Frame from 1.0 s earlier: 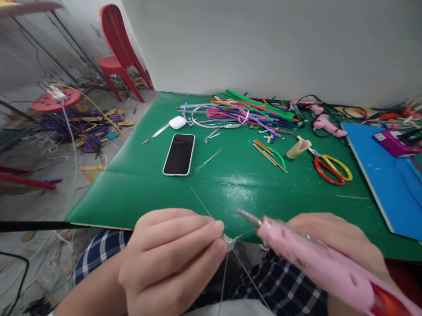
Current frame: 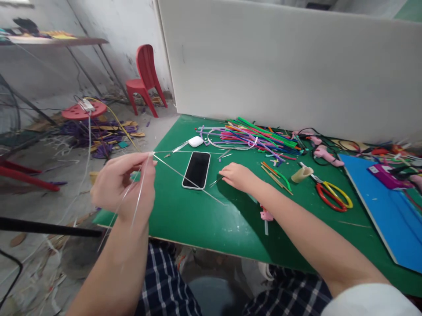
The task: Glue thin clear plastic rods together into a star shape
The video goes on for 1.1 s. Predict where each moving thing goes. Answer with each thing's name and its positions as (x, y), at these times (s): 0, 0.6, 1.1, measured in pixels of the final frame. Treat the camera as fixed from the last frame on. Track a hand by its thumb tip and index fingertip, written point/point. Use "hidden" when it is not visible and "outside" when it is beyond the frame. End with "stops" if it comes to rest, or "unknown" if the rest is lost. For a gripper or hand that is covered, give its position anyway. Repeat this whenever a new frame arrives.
star of glued clear plastic rods: (153, 154) (170, 161) (181, 166)
left hand: (145, 157)/(142, 154) (165, 164)/(164, 160) (176, 169)/(178, 166)

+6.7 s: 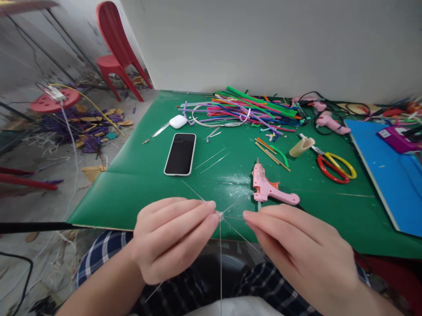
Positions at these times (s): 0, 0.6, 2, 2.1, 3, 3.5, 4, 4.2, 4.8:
star of glued clear plastic rods: (220, 215) (227, 182) (231, 169) (231, 169) (227, 174) stops
single thin clear plastic rod: (241, 218) (245, 182) (246, 173) (246, 173) (240, 175) (240, 177) (243, 178) (245, 178) hidden
left hand: (206, 223)/(215, 220) (216, 190)/(225, 189) (222, 173)/(230, 172) (220, 173)/(230, 172) (223, 176)/(232, 166) (230, 178)/(235, 174) (241, 176)/(238, 179) stops
right hand: (258, 220)/(244, 218) (254, 188)/(245, 189) (250, 178)/(244, 176) (249, 177)/(243, 177) (244, 177)/(238, 178) (242, 178)/(238, 179) (243, 179)/(240, 179) (242, 180)/(241, 179) (287, 200)/(281, 184)

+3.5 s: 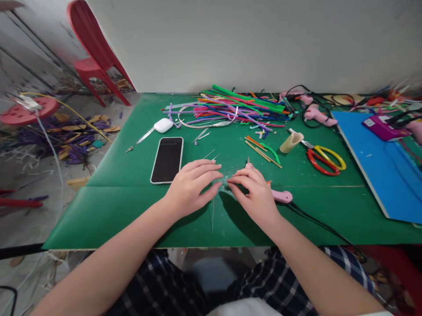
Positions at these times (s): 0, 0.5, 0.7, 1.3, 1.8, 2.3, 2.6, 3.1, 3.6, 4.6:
pink hot glue gun: (274, 194) (274, 194) (274, 194) (262, 189) (287, 188) (289, 191) (289, 191) (289, 191) (283, 188) (282, 186)
left hand: (218, 184)/(223, 179) (229, 181)/(227, 183) (228, 182)/(226, 185) (230, 181)/(226, 186) (228, 180)/(224, 184) (225, 181)/(228, 165) (210, 184)/(211, 168) (209, 185)/(212, 173) (202, 177)/(203, 167) (207, 172)/(204, 160)
right hand: (231, 183)/(227, 183) (233, 183)/(230, 183) (232, 185)/(230, 183) (280, 199)/(273, 183) (288, 196)/(283, 184) (237, 184)/(236, 185) (233, 182)/(231, 184) (229, 182)/(228, 182) (283, 181)/(279, 174) (287, 191)/(253, 179)

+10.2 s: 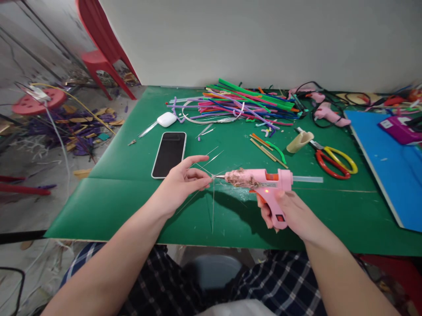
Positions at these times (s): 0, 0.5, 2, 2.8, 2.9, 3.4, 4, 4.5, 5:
right hand: (270, 188)/(253, 201) (271, 187)/(254, 202) (271, 186)/(255, 204) (277, 190)/(258, 209) (277, 189)/(257, 207) (278, 191)/(257, 205) (278, 190)/(256, 206) stops

